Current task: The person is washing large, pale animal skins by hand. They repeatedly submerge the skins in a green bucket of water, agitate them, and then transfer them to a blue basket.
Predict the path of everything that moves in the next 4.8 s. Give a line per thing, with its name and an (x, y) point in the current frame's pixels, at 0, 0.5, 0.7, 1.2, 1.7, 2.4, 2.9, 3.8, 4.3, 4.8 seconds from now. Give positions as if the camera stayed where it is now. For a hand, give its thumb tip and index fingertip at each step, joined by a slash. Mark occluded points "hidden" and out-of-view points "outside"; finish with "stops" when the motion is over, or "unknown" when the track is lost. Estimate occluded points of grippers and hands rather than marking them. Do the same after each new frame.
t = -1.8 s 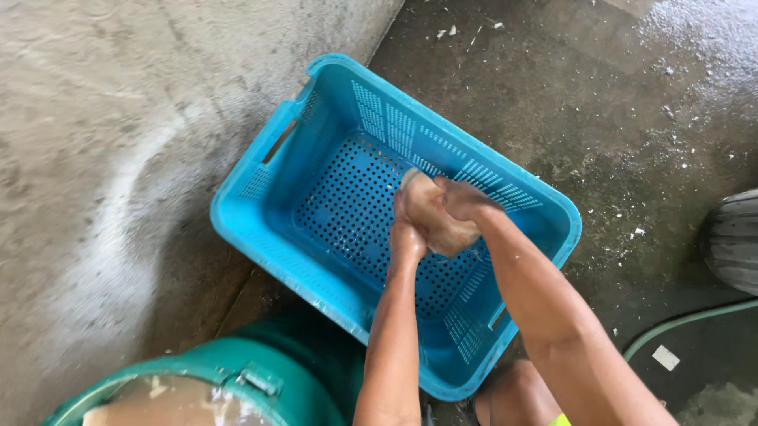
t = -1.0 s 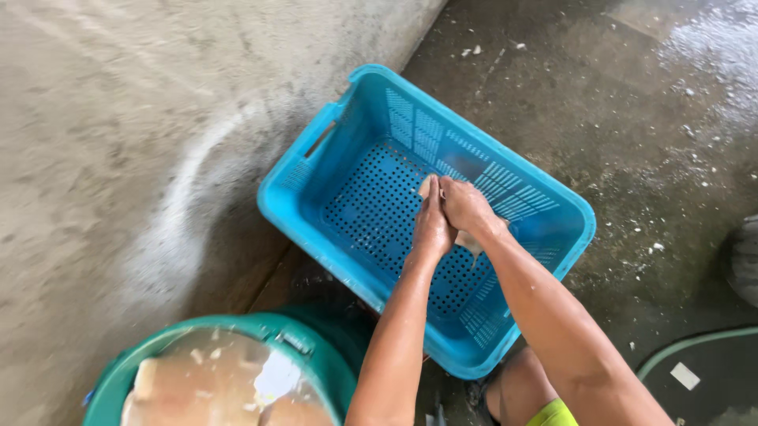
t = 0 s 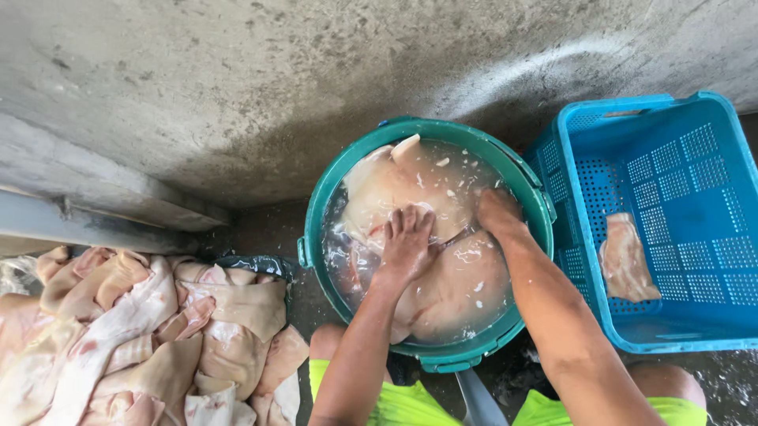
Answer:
pale skin with pink-blotched underside: (456, 284) (456, 284) (456, 284) (456, 284) (456, 284) (456, 284) (456, 284) (456, 284) (471, 285) (474, 233)
pale skin with red number stamp: (403, 207) (433, 203) (428, 203) (426, 242) (443, 230) (428, 249) (422, 230) (427, 238) (422, 226) (416, 228)
left hand: (435, 247)/(428, 212) (407, 202)/(403, 188) (395, 220)/(385, 200) (391, 236)/(386, 216) (413, 245)/(409, 236) (412, 223)/(407, 211) (392, 224)/(387, 201) (415, 242)/(395, 195) (401, 208)/(386, 200) (407, 206)/(399, 204)
right hand: (481, 196)/(482, 191) (409, 264)/(403, 233) (415, 218)/(419, 189) (425, 213)/(434, 192) (443, 208)/(454, 197) (444, 203)/(438, 189) (411, 234)/(408, 210) (445, 193)/(451, 184) (472, 263)/(476, 252) (456, 170)/(468, 146)

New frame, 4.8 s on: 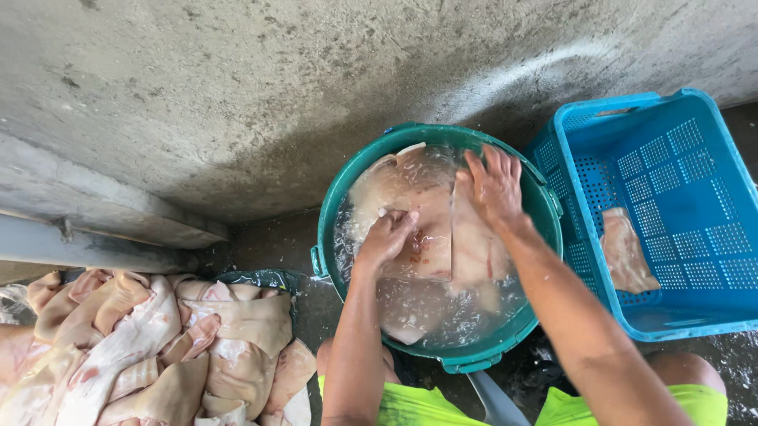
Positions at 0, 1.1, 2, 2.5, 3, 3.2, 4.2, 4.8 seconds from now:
pale skin with pink-blotched underside: (477, 237) (441, 226) (439, 240) (439, 235) (426, 190) (439, 223) (440, 231) (648, 222)
pale skin with red number stamp: (423, 234) (429, 258) stops
left hand: (412, 213)/(402, 213) (406, 205)/(401, 205) (403, 220)/(389, 214) (398, 223)/(386, 209) (360, 193)/(389, 183) (402, 212)/(376, 194) (399, 220)/(381, 191) (579, 204)/(590, 182)
right hand: (457, 176)/(467, 153) (409, 244)/(402, 217) (431, 204)/(433, 189) (430, 212)/(437, 187) (456, 225)/(458, 213) (426, 282)/(418, 259) (428, 297)/(421, 233) (665, 244)/(678, 214)

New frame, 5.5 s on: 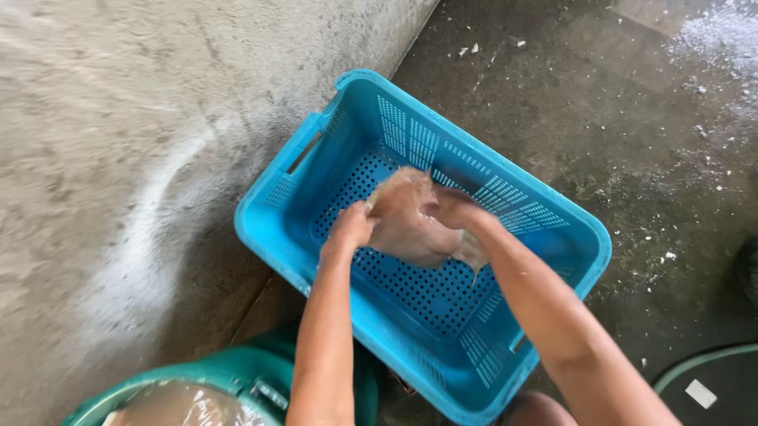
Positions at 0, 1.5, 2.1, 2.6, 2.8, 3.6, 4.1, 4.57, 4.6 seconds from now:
pale skin with pink-blotched underside: (411, 219) (378, 221) stops
left hand: (378, 221)/(365, 205) outside/(112, 425) outside outside outside outside outside outside outside
right hand: (424, 210)/(432, 186) outside outside outside outside outside (216, 395)/(211, 368) (230, 390)/(242, 380) (226, 381)/(241, 371)

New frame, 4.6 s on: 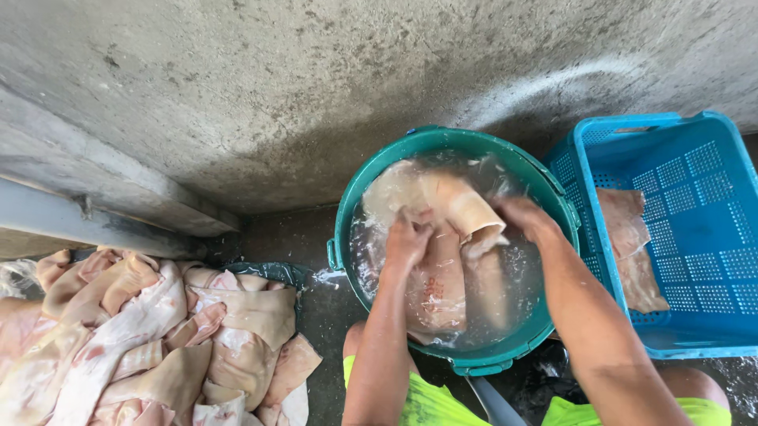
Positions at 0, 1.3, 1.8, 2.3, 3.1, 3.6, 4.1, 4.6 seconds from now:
pale skin with red number stamp: (437, 286) (437, 286) (437, 286) (437, 286) (437, 286) (426, 310) (444, 230) (447, 245)
yellowish pale skin: (462, 211) (439, 237) (455, 236) (455, 241) (461, 262) (465, 241) (484, 300) (484, 300)
left hand: (440, 223)/(409, 202) (406, 242)/(382, 205) (412, 235)/(398, 209) (405, 225)/(384, 198) (413, 241)/(403, 236) (431, 292)/(428, 274) (435, 226)/(399, 196) (438, 249)/(406, 223)
right hand: (494, 204)/(488, 210) (440, 220)/(453, 208) (427, 231)/(429, 216) (428, 239)/(428, 232) (473, 223)/(474, 220) (484, 217)/(490, 206) (459, 222)/(466, 219) (461, 249)/(472, 222)

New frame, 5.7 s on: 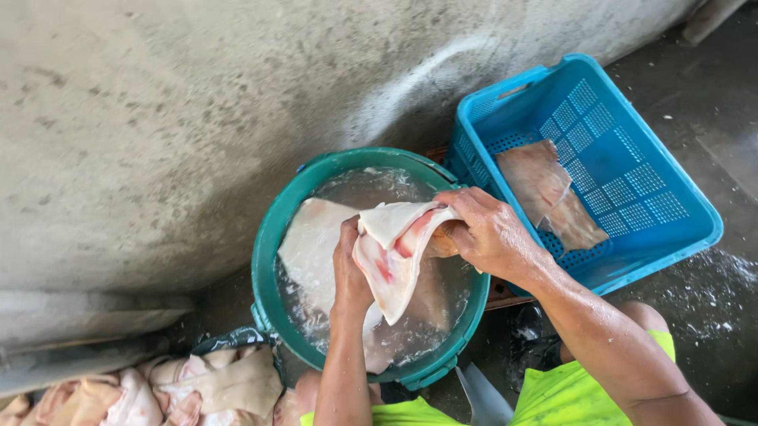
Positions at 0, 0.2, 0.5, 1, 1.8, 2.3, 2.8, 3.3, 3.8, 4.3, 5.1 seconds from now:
pale skin with red number stamp: (400, 248) (446, 226) (555, 175) (576, 150) (532, 155) (552, 149) (530, 152) stops
broad whitish skin: (316, 252) (316, 252) (316, 252) (316, 252) (316, 252) (316, 252) (316, 252) (346, 260) (379, 234) (375, 262) (371, 256)
left hand: (396, 244)/(367, 218) (433, 216)/(410, 183) (544, 166)/(524, 127) (559, 151)/(540, 147) (533, 187)/(532, 156) (545, 170)/(542, 138) (498, 143)/(509, 102) (334, 255)/(295, 242) (349, 244)/(332, 234) (333, 265)/(307, 262) (328, 261)/(308, 256)
right hand: (455, 228)/(439, 200) (507, 204)/(502, 174) (632, 164)/(641, 128) (606, 164)/(609, 163) (534, 178)/(546, 156) (550, 170)/(548, 156) (519, 138)/(514, 129) (368, 236)/(377, 206) (381, 213)/(377, 198) (341, 248)/(343, 235) (354, 268)/(349, 248)

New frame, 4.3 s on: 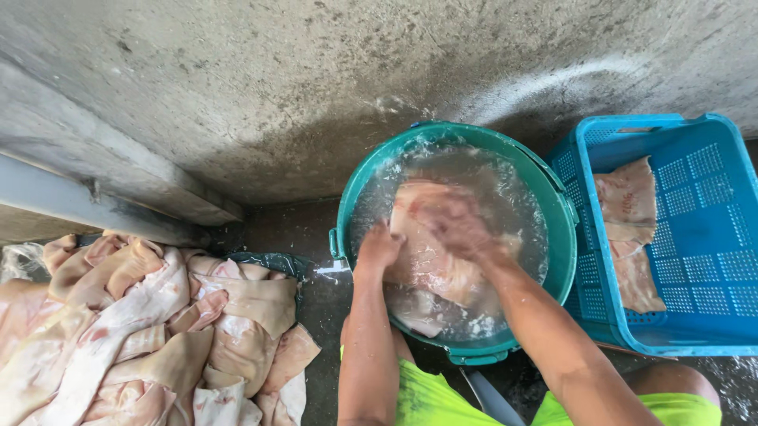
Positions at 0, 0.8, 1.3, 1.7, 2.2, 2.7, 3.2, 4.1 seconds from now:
broad whitish skin: (438, 243) (434, 236) (430, 234) (433, 206) (451, 231) (445, 252) (436, 249) (442, 245)
left hand: (403, 229)/(376, 217) (400, 224)/(380, 212) (398, 234)/(403, 223) (480, 218)/(478, 190) (428, 230)/(407, 215) (413, 251)/(408, 238) (412, 234)/(404, 223) (421, 221)/(409, 208)
right hand: (427, 217)/(429, 206) (423, 240)/(422, 220) (419, 227)/(431, 208) (478, 194)/(445, 196) (470, 204)/(472, 202) (444, 229)/(451, 215) (441, 226)/(447, 209) (446, 222)/(456, 211)

